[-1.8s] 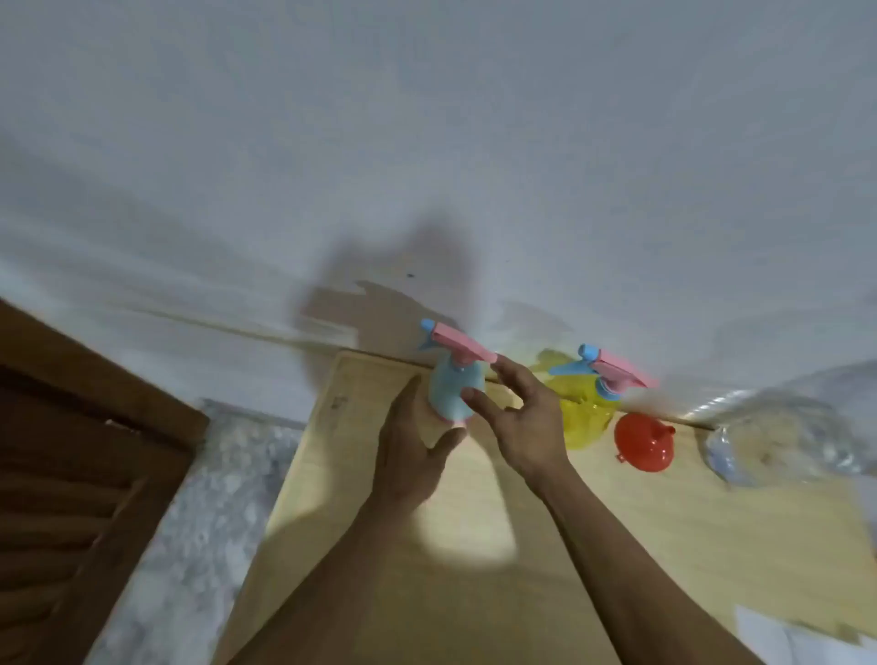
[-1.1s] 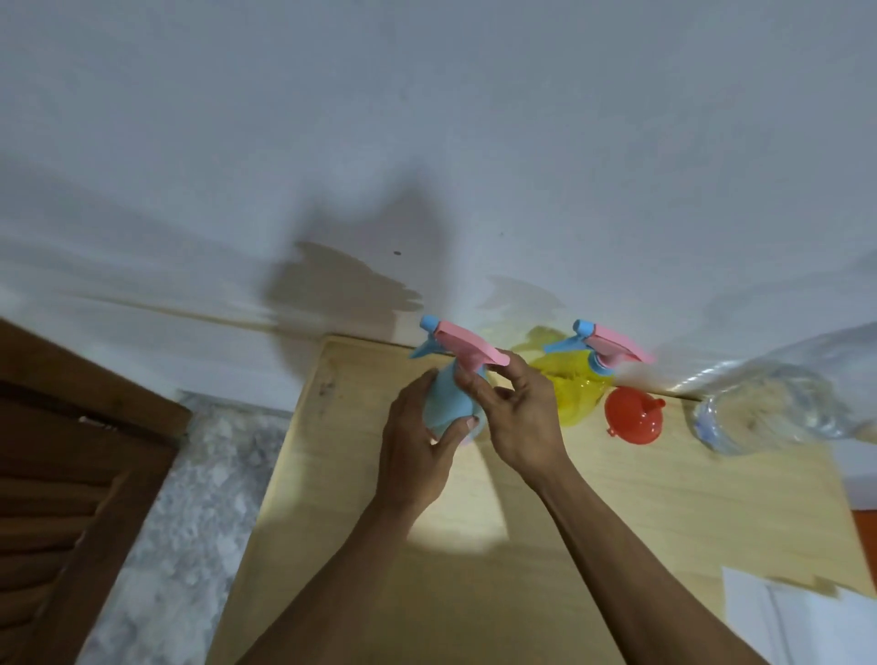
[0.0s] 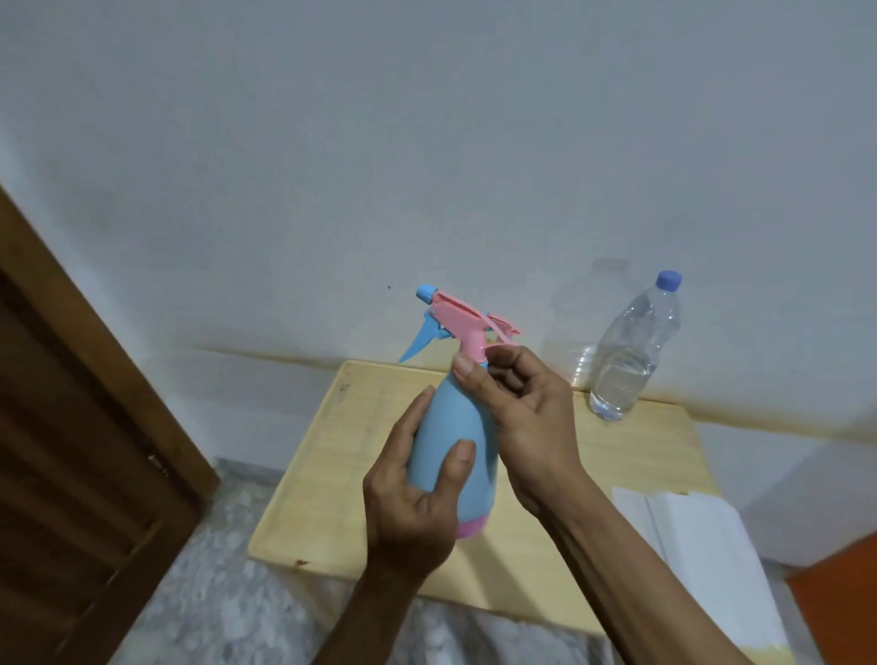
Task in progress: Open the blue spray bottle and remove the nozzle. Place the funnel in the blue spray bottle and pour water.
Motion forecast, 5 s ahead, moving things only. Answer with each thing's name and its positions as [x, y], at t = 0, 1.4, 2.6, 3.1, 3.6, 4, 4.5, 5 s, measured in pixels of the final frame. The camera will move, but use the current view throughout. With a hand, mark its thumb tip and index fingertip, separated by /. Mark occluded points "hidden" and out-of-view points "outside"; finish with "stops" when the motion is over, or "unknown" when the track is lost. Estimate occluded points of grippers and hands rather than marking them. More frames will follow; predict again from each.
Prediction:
blue spray bottle body: [455, 452] [374, 418] [383, 422] [378, 434] [417, 429] [426, 437] [430, 442] [429, 446]
pink and blue spray nozzle: [458, 319] [405, 292] [398, 275] [548, 248] [483, 413] [474, 430] stops
left hand: [458, 442]/[428, 391] [372, 401]/[364, 353] [387, 416]/[375, 364] [390, 434]/[369, 396] [429, 429]/[407, 403] [438, 437]/[416, 411] [447, 445]/[420, 420] [445, 452]/[421, 419]
right hand: [454, 365]/[469, 361] [369, 332]/[380, 324] [390, 310]/[392, 310] [524, 275]/[523, 281] [484, 424]/[491, 433] [475, 434]/[482, 446] [479, 431]/[493, 443] [532, 395]/[562, 379]

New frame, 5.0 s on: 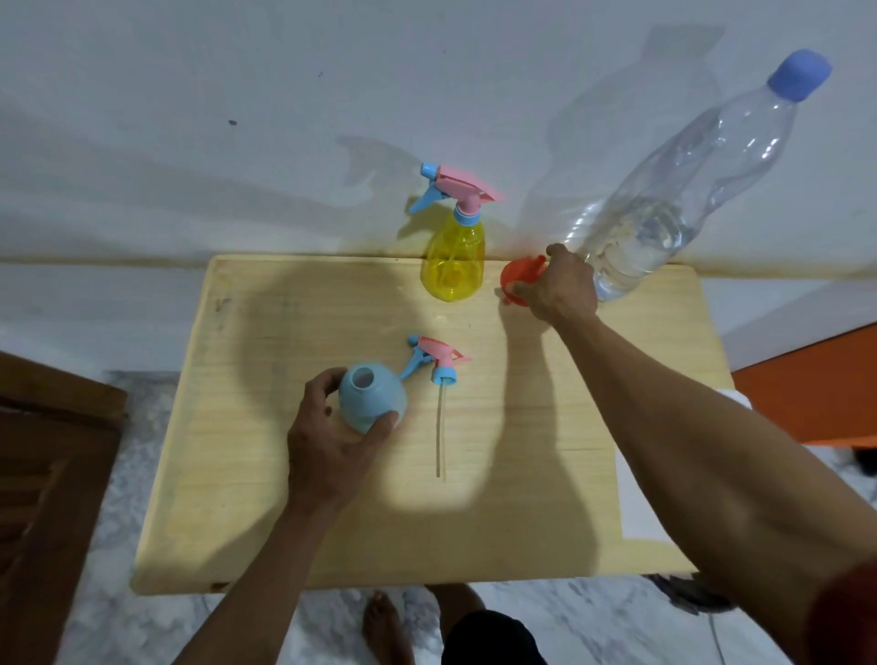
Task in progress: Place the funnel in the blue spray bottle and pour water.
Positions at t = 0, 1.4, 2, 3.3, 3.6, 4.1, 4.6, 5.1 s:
red funnel: [522, 280] [417, 311] [365, 344] [353, 363] stops
clear plastic water bottle: [685, 189] [685, 189] [685, 189] [685, 189] [685, 189] [719, 163] [733, 180] [636, 387]
blue bottle cap: [799, 74] [799, 74] [799, 74] [799, 74] [799, 74] [799, 72] [847, 57] [766, 293]
left hand: [395, 418]/[350, 373] [396, 423]/[352, 376] [389, 416]/[346, 373] [534, 468]/[511, 431] [650, 326]/[613, 282] [752, 182]/[679, 134] [763, 192]/[694, 128] [692, 428]/[578, 326]
right hand: [509, 290]/[550, 258] [409, 342]/[449, 281] [354, 396]/[395, 319] [663, 378]/[678, 364] [824, 179]/[855, 158] [785, 83]/[792, 57] [819, 80]/[839, 37] [748, 314]/[747, 259]

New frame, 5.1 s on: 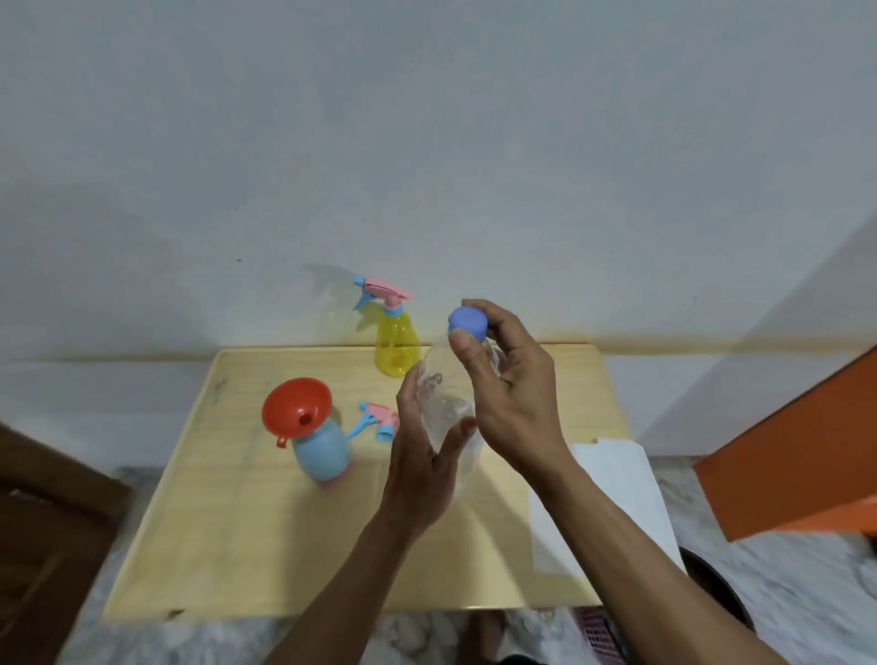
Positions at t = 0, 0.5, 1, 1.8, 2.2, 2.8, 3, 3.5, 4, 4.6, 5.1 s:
clear plastic water bottle: [449, 395] [446, 453] [450, 455] [456, 466] [457, 467] [454, 467] [456, 466] [457, 459] [456, 454] [459, 458] [458, 450]
blue bottle cap: [467, 322] [455, 397] [455, 406] [464, 411] [463, 412] [460, 408] [462, 410] [516, 362] [510, 500] hidden hidden
left hand: [473, 413]/[417, 360] [470, 480]/[419, 422] [464, 477]/[416, 418] [466, 483]/[419, 420] [471, 483]/[426, 426] [471, 484]/[423, 424] [470, 483]/[423, 423] [466, 484]/[419, 422] [468, 484]/[418, 421] [470, 485]/[417, 420] [350, 465]/[340, 422]
right hand: [458, 333]/[463, 307] [444, 409]/[447, 382] [438, 416]/[454, 395] [438, 424]/[466, 398] [436, 426]/[458, 389] [443, 418]/[450, 377] [435, 425]/[449, 378] [506, 370]/[514, 336] [508, 503]/[510, 484] [500, 504]/[517, 446] [401, 492]/[501, 420]

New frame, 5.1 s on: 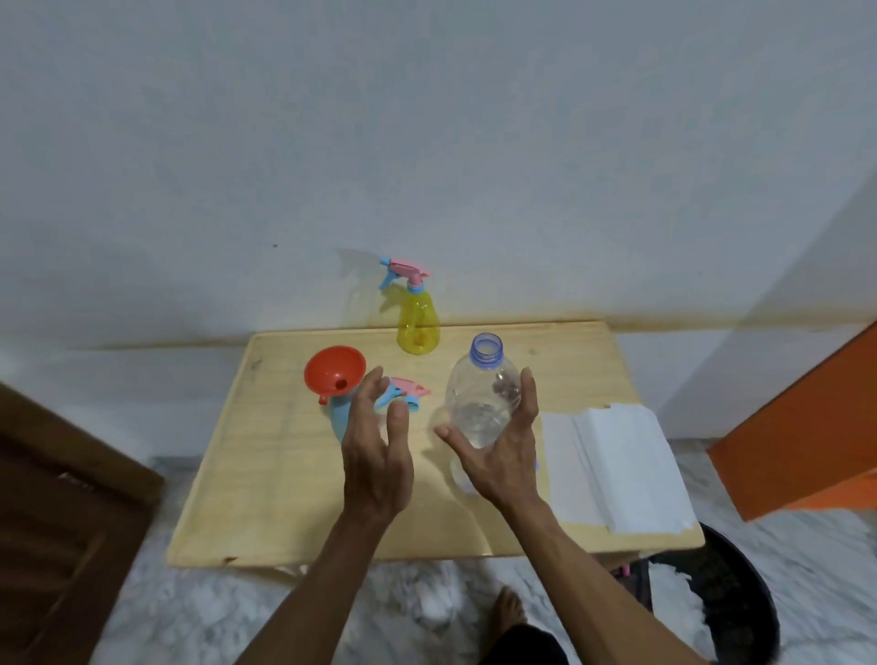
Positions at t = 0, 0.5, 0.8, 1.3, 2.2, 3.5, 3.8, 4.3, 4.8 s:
clear plastic water bottle: [482, 404] [467, 379] [446, 346] [439, 343] [455, 364] [454, 372] stops
left hand: [393, 401]/[380, 371] [351, 374]/[293, 356] [366, 379]/[300, 354] [363, 383]/[307, 353] [359, 383]/[316, 350] stops
right hand: [435, 433]/[522, 365] [425, 388]/[490, 313] [411, 356]/[446, 270] [409, 352]/[403, 271] [419, 380]/[381, 316] [419, 389]/[381, 325] [420, 389]/[382, 326] [422, 391]/[384, 326] [402, 375]/[433, 285]

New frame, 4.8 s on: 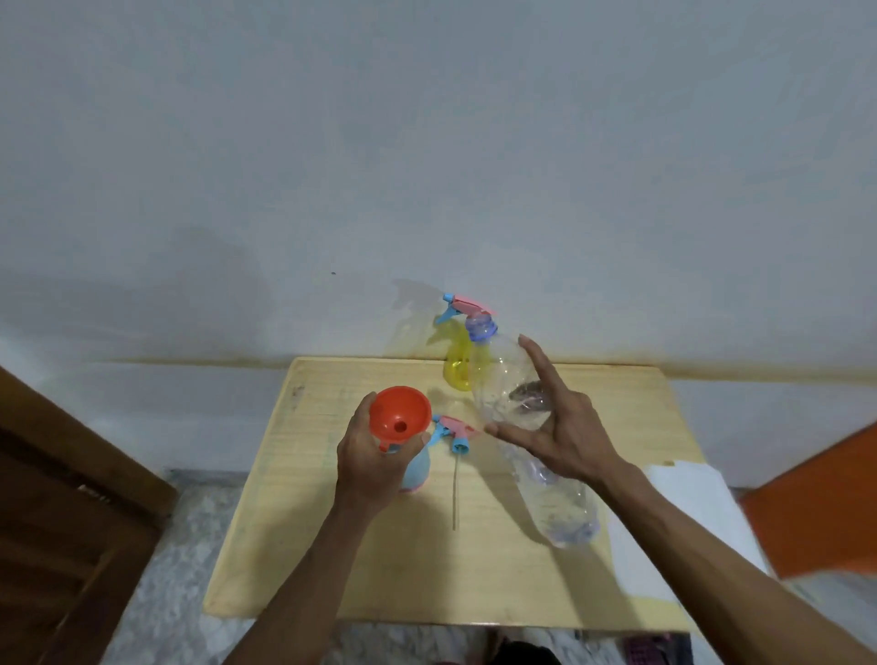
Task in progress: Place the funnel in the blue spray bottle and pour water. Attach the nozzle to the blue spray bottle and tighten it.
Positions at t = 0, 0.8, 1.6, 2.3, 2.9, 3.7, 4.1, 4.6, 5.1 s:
blue spray bottle body: [415, 468] [415, 468] [415, 468] [415, 468] [415, 468] [415, 468] [404, 449] [399, 448] [400, 422]
pink and blue spray nozzle: [455, 429] [455, 429] [455, 429] [455, 429] [455, 429] [452, 427] [456, 435] [456, 422] [457, 342]
red funnel: [400, 414] [395, 416] [429, 389] [502, 475] [508, 479] [503, 480] stops
clear plastic water bottle: [526, 425] [591, 430] [597, 428] [598, 423] [599, 425] [595, 418] stops
left hand: [425, 434]/[379, 392] [429, 435]/[376, 393] [475, 402]/[409, 372] [528, 455]/[480, 464] [515, 455]/[482, 456] [411, 490]/[372, 465] [433, 468]/[387, 426] [421, 455]/[388, 426] [421, 429]/[373, 382]
right hand: [487, 434]/[523, 338] [557, 437]/[633, 373] [561, 444]/[646, 376] [563, 444]/[648, 376] [572, 451]/[653, 379] [466, 423]/[470, 423] [448, 431]/[477, 428] [446, 420]/[472, 422] [453, 359]/[463, 371]

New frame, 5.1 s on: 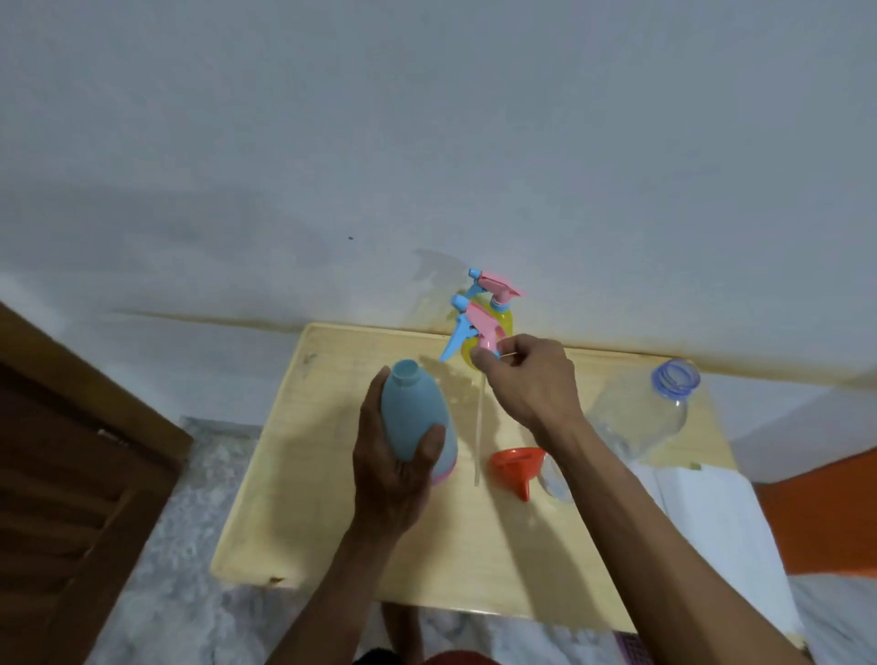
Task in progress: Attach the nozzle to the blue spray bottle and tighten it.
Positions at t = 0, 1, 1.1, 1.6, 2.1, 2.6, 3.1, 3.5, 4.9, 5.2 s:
blue spray bottle body: [415, 418] [410, 489] [403, 478] [392, 453] [390, 442] [397, 430] [400, 428] [402, 424] [410, 426] [413, 428]
pink and blue spray nozzle: [480, 324] [460, 219] [440, 250] [410, 304] [394, 281] [403, 249] [427, 247] [434, 244] [412, 251] [421, 246]
left hand: [438, 428]/[387, 371] [431, 477]/[375, 397] [422, 468]/[369, 390] [405, 445]/[376, 376] [395, 418]/[368, 347] [398, 402]/[372, 328] [394, 397]/[369, 329] [394, 391]/[368, 324] [408, 396]/[385, 321] [416, 398]/[386, 324]
right hand: [477, 349]/[487, 363] [439, 287]/[433, 274] [420, 314]/[414, 296] [387, 359]/[387, 336] [389, 344]/[400, 329] [408, 325]/[395, 310] [417, 322]/[396, 314] [417, 324]/[386, 316] [429, 314]/[401, 297] [431, 316]/[413, 290]

